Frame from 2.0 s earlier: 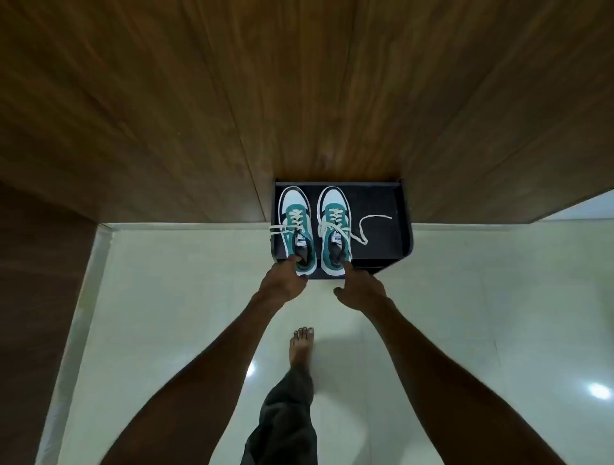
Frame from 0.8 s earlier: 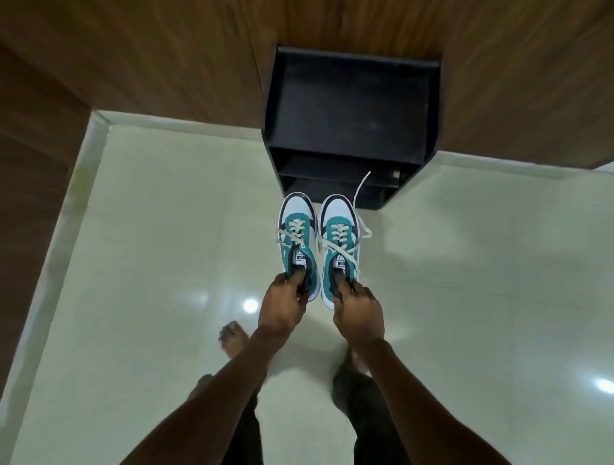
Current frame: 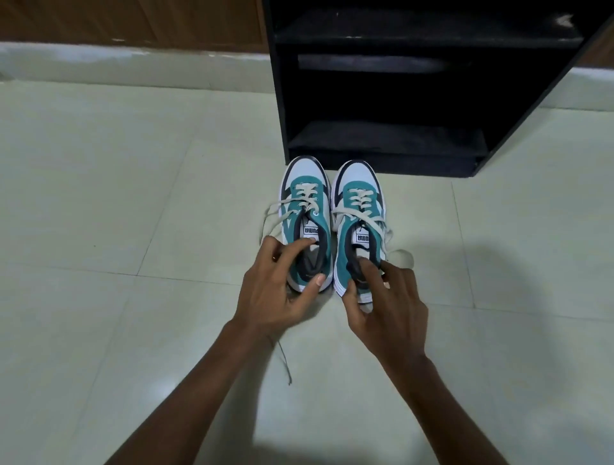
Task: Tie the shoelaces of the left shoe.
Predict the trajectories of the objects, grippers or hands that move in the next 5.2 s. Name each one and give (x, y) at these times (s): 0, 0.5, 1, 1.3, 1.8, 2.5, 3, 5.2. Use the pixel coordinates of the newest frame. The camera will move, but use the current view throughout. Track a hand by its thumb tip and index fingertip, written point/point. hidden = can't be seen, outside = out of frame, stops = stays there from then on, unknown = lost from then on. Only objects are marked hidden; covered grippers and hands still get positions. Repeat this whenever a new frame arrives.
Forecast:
teal and white sneaker: (306, 225) (307, 231) (307, 237) (307, 237) (307, 236) (307, 236) (308, 238) (295, 236)
teal and white sneaker: (360, 232) (370, 260) stops
left hand: (318, 276)/(307, 242) (307, 199)/(293, 220) (293, 174)/(312, 165) (306, 176)/(306, 167) (306, 207)/(314, 189) (293, 187)/(300, 204) (300, 184)/(306, 201) (242, 194)/(250, 216)
right hand: (354, 285)/(362, 261) (307, 199)/(317, 202) (304, 185)/(292, 183) (304, 167)/(298, 182) (323, 164)/(318, 184) (314, 203)/(318, 206) (310, 197)/(330, 183) (339, 184)/(339, 181)

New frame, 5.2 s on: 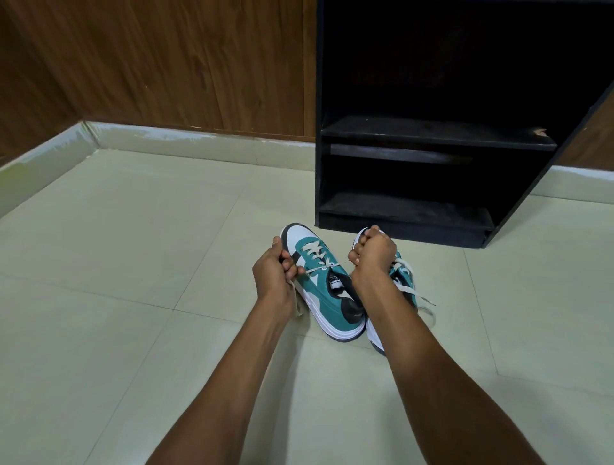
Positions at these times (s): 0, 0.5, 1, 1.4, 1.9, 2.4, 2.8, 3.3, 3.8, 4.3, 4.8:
teal and white sneaker: (322, 282) (337, 290) (338, 289) (339, 289) (340, 288) (340, 289) (341, 291) (339, 290) (336, 290) (337, 289) (332, 285)
left hand: (281, 241)/(287, 258) (323, 242)/(331, 239) (336, 250)/(314, 250) (328, 243)/(332, 239) (343, 253)/(313, 231) (341, 257)/(324, 255) (330, 257)/(321, 255) (331, 250)/(318, 250) (299, 252)/(301, 261) (294, 239)/(298, 255) (296, 253)/(297, 271)
right hand: (364, 240)/(364, 237) (350, 239)/(341, 236) (341, 245)/(343, 242) (346, 242)/(343, 239) (340, 247)/(332, 243) (339, 237)/(333, 243) (344, 236)/(339, 236) (334, 245)/(344, 259) (388, 244)/(382, 261) (368, 240)/(361, 237) (352, 233)/(346, 231)

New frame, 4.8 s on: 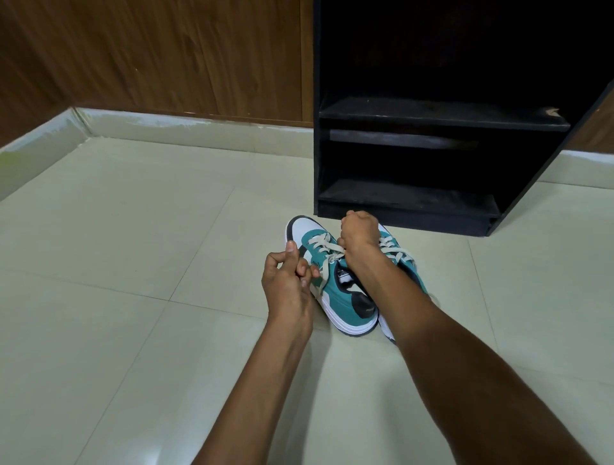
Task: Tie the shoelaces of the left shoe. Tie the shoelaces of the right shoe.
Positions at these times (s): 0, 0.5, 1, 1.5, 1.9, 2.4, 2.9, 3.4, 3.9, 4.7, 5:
teal and white sneaker: (331, 276) (322, 286) (326, 285) (335, 292) (354, 285) stops
teal and white sneaker: (398, 276) (398, 276) (398, 276) (404, 284) (408, 284) (411, 285) (412, 284) (421, 288) stops
left hand: (294, 244)/(294, 262) (290, 254)/(290, 272) (306, 276)/(307, 264) (322, 264)/(317, 252) (400, 271)/(400, 274) (403, 252)/(391, 254) (408, 234)/(409, 221) (379, 222)/(390, 212) (404, 218)/(433, 205) (420, 245)/(419, 226) (418, 238)/(417, 225)
right hand: (352, 222)/(345, 220) (347, 219)/(337, 222) (336, 241)/(345, 249) (360, 255)/(359, 260) (424, 281)/(426, 288) (413, 257)/(412, 263) (423, 249)/(415, 259) (434, 243)/(452, 241) (413, 236)/(406, 233) (432, 222)/(427, 228) (424, 229)/(421, 230)

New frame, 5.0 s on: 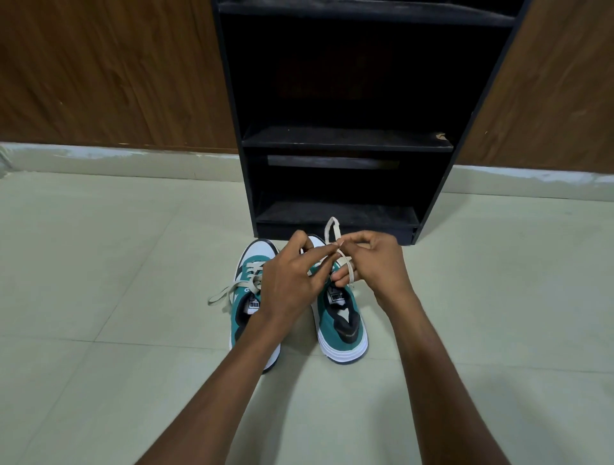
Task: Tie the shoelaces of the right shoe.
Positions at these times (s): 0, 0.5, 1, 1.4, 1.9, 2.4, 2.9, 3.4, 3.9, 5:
left hand: (334, 252)/(333, 240) (325, 252)/(331, 259) (329, 245)/(335, 258) (332, 247)/(334, 259) (296, 250)/(284, 280) (299, 255)/(312, 264) (298, 270)/(309, 283) (298, 275)/(308, 291) (323, 294)/(319, 283) (323, 246)/(336, 247)
right hand: (341, 243)/(340, 244) (330, 272)/(337, 258) (382, 233)/(385, 243) (330, 254)/(344, 256) (389, 265)/(387, 275) (375, 259)/(371, 254) (367, 256)/(362, 253) (371, 253)/(363, 252) (387, 253)/(386, 259) (364, 249)/(349, 244)

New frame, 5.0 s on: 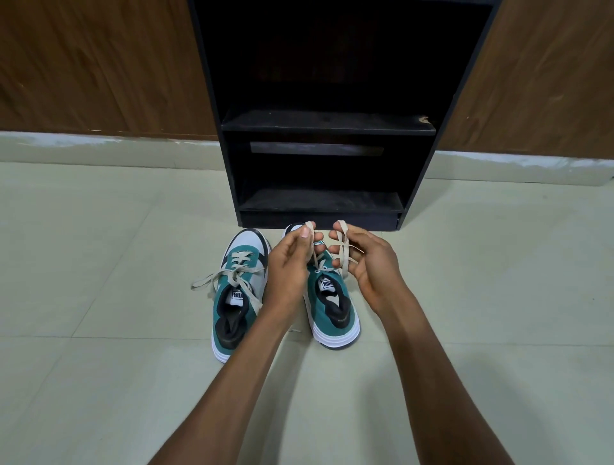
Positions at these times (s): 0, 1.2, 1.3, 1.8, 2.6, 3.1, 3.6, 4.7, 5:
left hand: (308, 231)/(321, 232) (322, 258)/(311, 257) (315, 262)/(313, 260) (318, 249)/(305, 252) (292, 240)/(294, 253) (293, 246)/(302, 255) (314, 262)/(323, 272) (301, 265)/(302, 274) (276, 271)/(271, 254)
right hand: (349, 234)/(334, 229) (333, 239)/(329, 253) (330, 243)/(328, 254) (317, 254)/(339, 263) (371, 247)/(363, 263) (372, 244)/(374, 257) (359, 235)/(361, 238) (351, 230)/(353, 247) (347, 258)/(358, 257)

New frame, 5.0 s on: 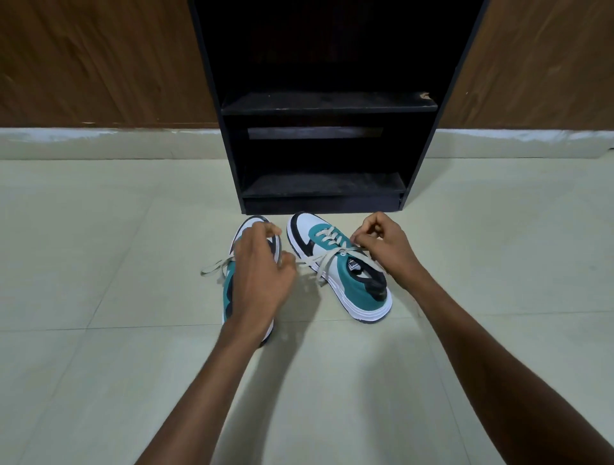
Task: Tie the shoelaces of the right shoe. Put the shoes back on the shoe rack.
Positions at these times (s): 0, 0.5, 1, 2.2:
teal and white sneaker: (247, 280) (258, 277) (273, 244) outside
teal and white sneaker: (341, 267) (336, 268) (324, 250) outside
left hand: (286, 254)/(280, 236) (271, 318)/(256, 289) (283, 307)/(283, 279) outside
right hand: (354, 239)/(365, 237) (351, 316)/(349, 284) (329, 311)/(316, 296) outside

